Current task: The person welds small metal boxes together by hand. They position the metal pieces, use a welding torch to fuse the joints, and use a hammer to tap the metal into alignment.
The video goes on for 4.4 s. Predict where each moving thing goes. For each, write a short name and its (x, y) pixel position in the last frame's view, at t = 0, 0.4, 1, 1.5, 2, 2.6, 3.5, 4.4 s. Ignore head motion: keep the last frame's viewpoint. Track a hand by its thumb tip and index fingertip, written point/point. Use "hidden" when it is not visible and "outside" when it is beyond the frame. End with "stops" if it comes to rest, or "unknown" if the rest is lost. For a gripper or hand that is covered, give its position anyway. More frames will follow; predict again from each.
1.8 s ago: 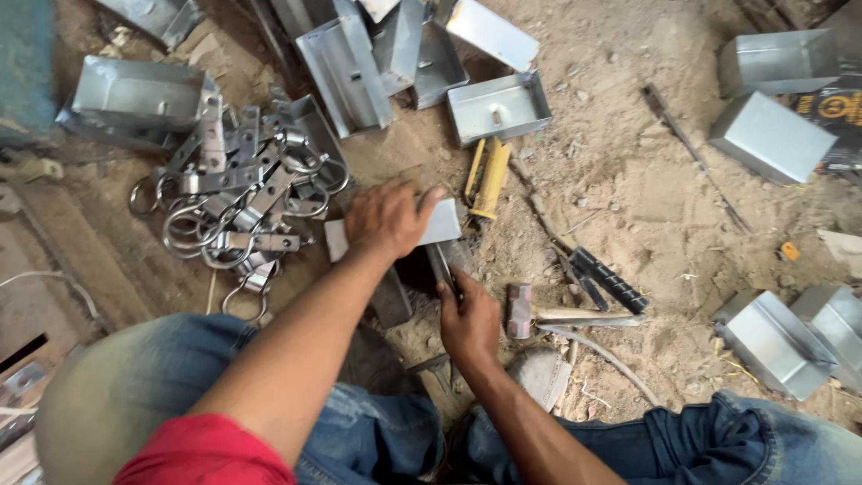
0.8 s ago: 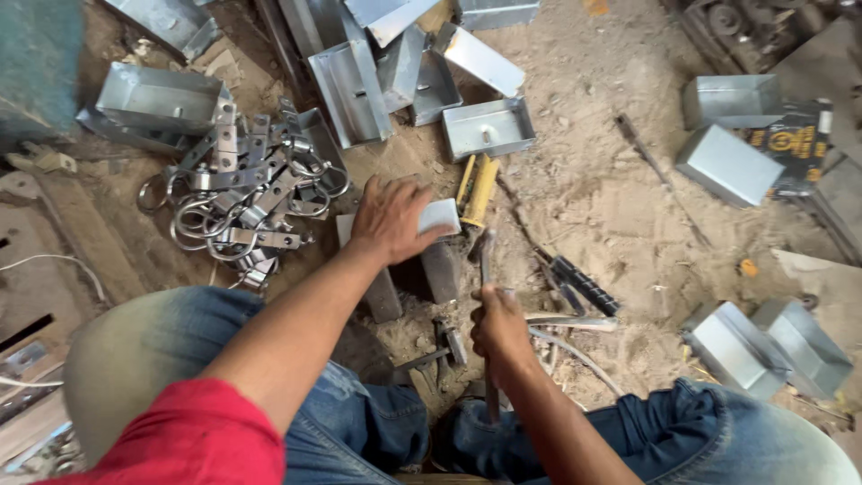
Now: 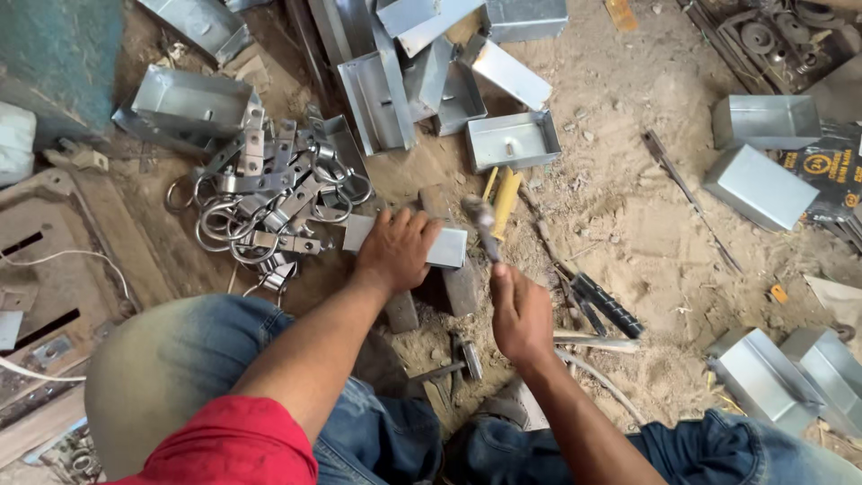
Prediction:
small galvanized metal box: (405, 242) (405, 237) (405, 227) (396, 239) (398, 238) (397, 237) (397, 242) (387, 224)
ball-peen hammer with metal handle: (506, 287) (506, 297) (495, 338) (469, 355) (474, 341) (478, 363) (462, 365) (462, 365)
welding electrode holder with cable: (599, 302) (599, 302) (599, 302) (599, 302) (599, 302) (599, 302) (593, 291) (570, 330)
left hand: (420, 257)/(433, 216) (411, 244)/(432, 213) (448, 227)/(437, 200) (437, 223)/(424, 223) (437, 219)/(420, 220) (456, 249)/(439, 201) (454, 266)/(431, 214) (397, 211)/(417, 189)
right hand: (506, 269)/(497, 303) (510, 278)/(498, 314) (509, 293)/(492, 319) (481, 304)/(466, 332) (500, 303)/(476, 331) (468, 347)/(474, 351) (570, 290)/(589, 285) (525, 302)/(547, 299)

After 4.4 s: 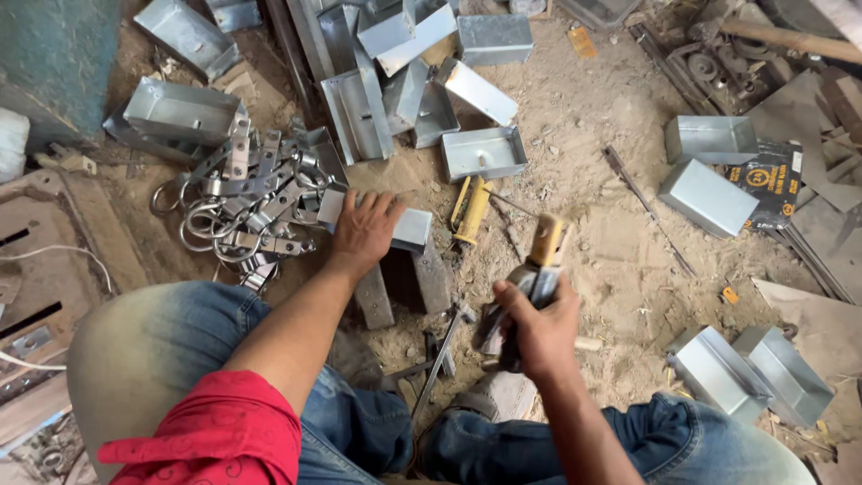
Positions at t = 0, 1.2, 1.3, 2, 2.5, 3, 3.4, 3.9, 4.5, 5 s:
welding electrode holder with cable: (533, 288) (491, 278) (491, 276) (496, 277) (491, 280) (492, 280) (496, 280) (489, 280) (495, 280) (511, 269)
left hand: (385, 209)/(404, 190) (431, 248)/(398, 191) stops
right hand: (501, 283)/(521, 281) (464, 303)/(482, 299) (465, 304)/(481, 299) (467, 303)/(482, 299) (464, 309)/(481, 304) (464, 305)/(479, 302) (466, 304)/(483, 302) (463, 308)/(479, 304) (470, 301)/(483, 296) (486, 291)/(501, 292)

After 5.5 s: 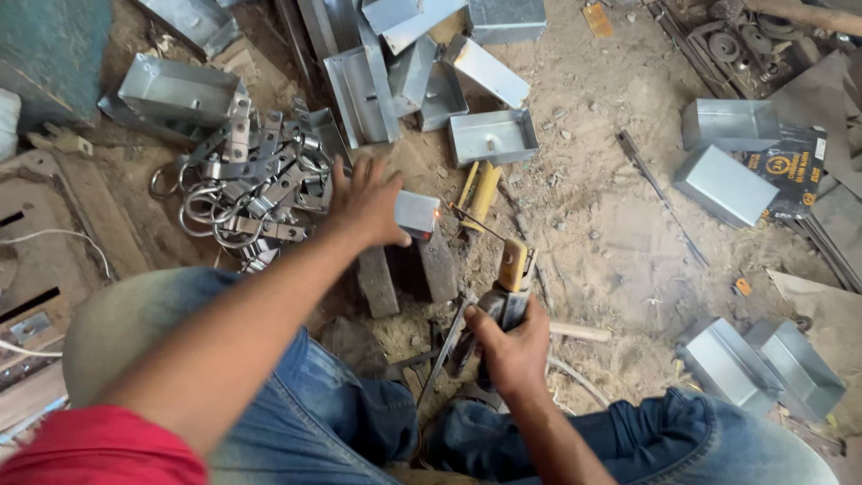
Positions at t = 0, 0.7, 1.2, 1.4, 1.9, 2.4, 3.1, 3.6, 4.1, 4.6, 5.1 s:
welding electrode holder with cable: (505, 304) (497, 314) (498, 315) (495, 314) (494, 320) (492, 318) (495, 318) (498, 316) (493, 315) (497, 315) (500, 320)
left hand: (405, 249)/(400, 172) (380, 231)/(386, 185) (379, 226)/(383, 184) (380, 226)/(385, 184) (384, 217)/(373, 186) (382, 223)/(385, 182) (381, 214)/(386, 184) (380, 223)/(384, 182) (375, 216)/(377, 197) (380, 224)/(383, 186) (380, 218)/(382, 189)

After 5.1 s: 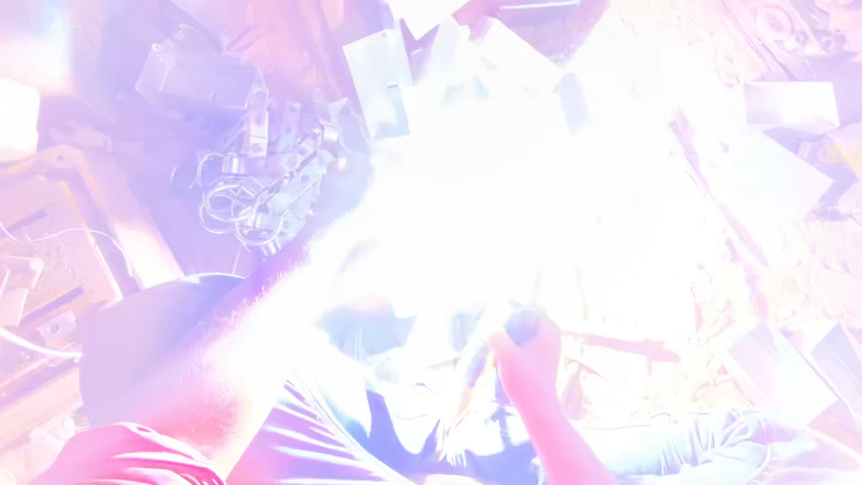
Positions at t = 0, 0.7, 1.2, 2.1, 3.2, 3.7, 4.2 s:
welding electrode holder with cable: (521, 323) (520, 314) (520, 316) (528, 289) stops
right hand: (486, 320)/(505, 314) (485, 321)/(501, 315) (487, 321)/(500, 318) (496, 290)/(510, 290) (493, 290)/(505, 289) (495, 292)/(508, 291) (495, 284)/(508, 286)

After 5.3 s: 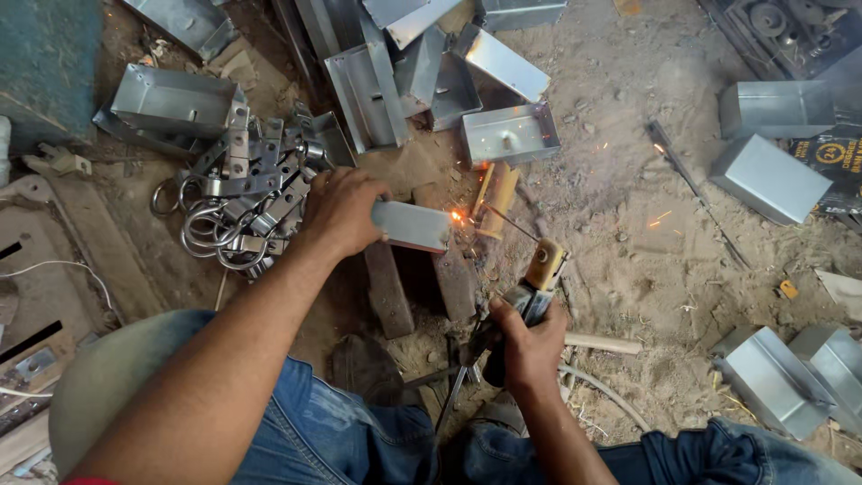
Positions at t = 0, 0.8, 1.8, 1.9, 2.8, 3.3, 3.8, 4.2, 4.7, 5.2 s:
small galvanized metal box: (391, 222) (391, 230) (398, 254) (397, 256) (392, 249) (389, 246) (394, 241) (399, 256) stops
ball-peen hammer with metal handle: (461, 375) (461, 375) (461, 375) (461, 375) (461, 375) (461, 375) (461, 375) (461, 375) (471, 379) (512, 315)
welding electrode holder with cable: (528, 303) (524, 315) (519, 326) (519, 325) (517, 324) (539, 299) (598, 273) (595, 298) stops
left hand: (383, 239)/(384, 200) (386, 262)/(386, 209) (369, 223)/(390, 210) (385, 226)/(389, 217) (380, 246)/(401, 229) (393, 272)/(397, 232) (396, 262)/(405, 221) (402, 284)/(403, 240) (410, 255)/(398, 245) (372, 227)/(377, 233)
right hand: (497, 303)/(507, 307) (483, 305)/(499, 305) (481, 310)/(497, 307) (481, 308)/(497, 307) (482, 308)/(497, 307) (510, 287)/(530, 290) (597, 270)/(608, 258) (469, 329)/(496, 330) (460, 377)/(461, 380) (551, 291)/(526, 303)

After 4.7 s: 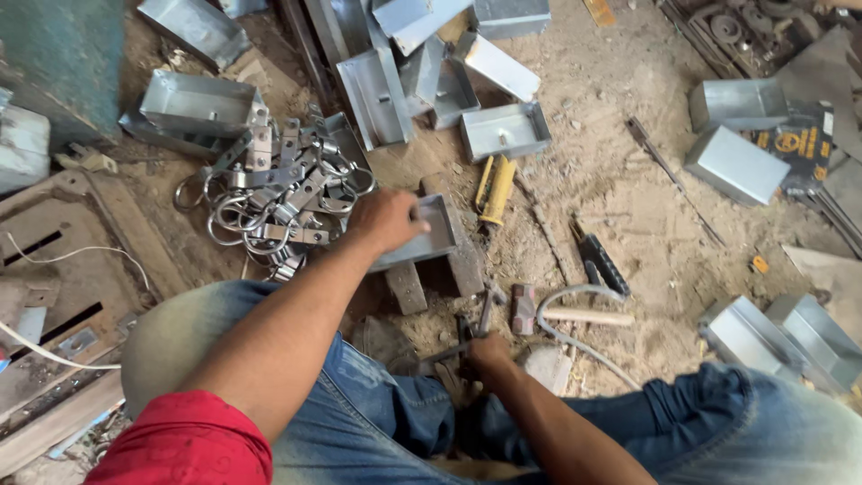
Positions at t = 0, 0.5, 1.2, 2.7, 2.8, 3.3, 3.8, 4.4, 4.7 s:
small galvanized metal box: (405, 233) (406, 234) (416, 218) (420, 216) (421, 212) (416, 214) (412, 210) (419, 212) (413, 240)
ball-peen hammer with metal handle: (481, 339) (521, 215) (489, 268) (483, 263) (469, 281) (499, 267) (474, 276) (488, 284) (503, 261)
left hand: (421, 232)/(409, 223) (384, 209)/(388, 215) (392, 196)/(394, 201) (394, 205)/(403, 195) (396, 203)/(402, 195) (388, 205)/(398, 190) (387, 197)/(394, 188) (391, 198)/(393, 194) (390, 229)/(385, 220)
right hand: (467, 352)/(467, 355) (553, 246)/(532, 258) (494, 274)/(494, 296) (513, 275)/(501, 303) (504, 277)/(493, 310) (515, 273)/(502, 303) (495, 276)/(486, 309) (502, 275)/(496, 308) (511, 255)/(506, 284)

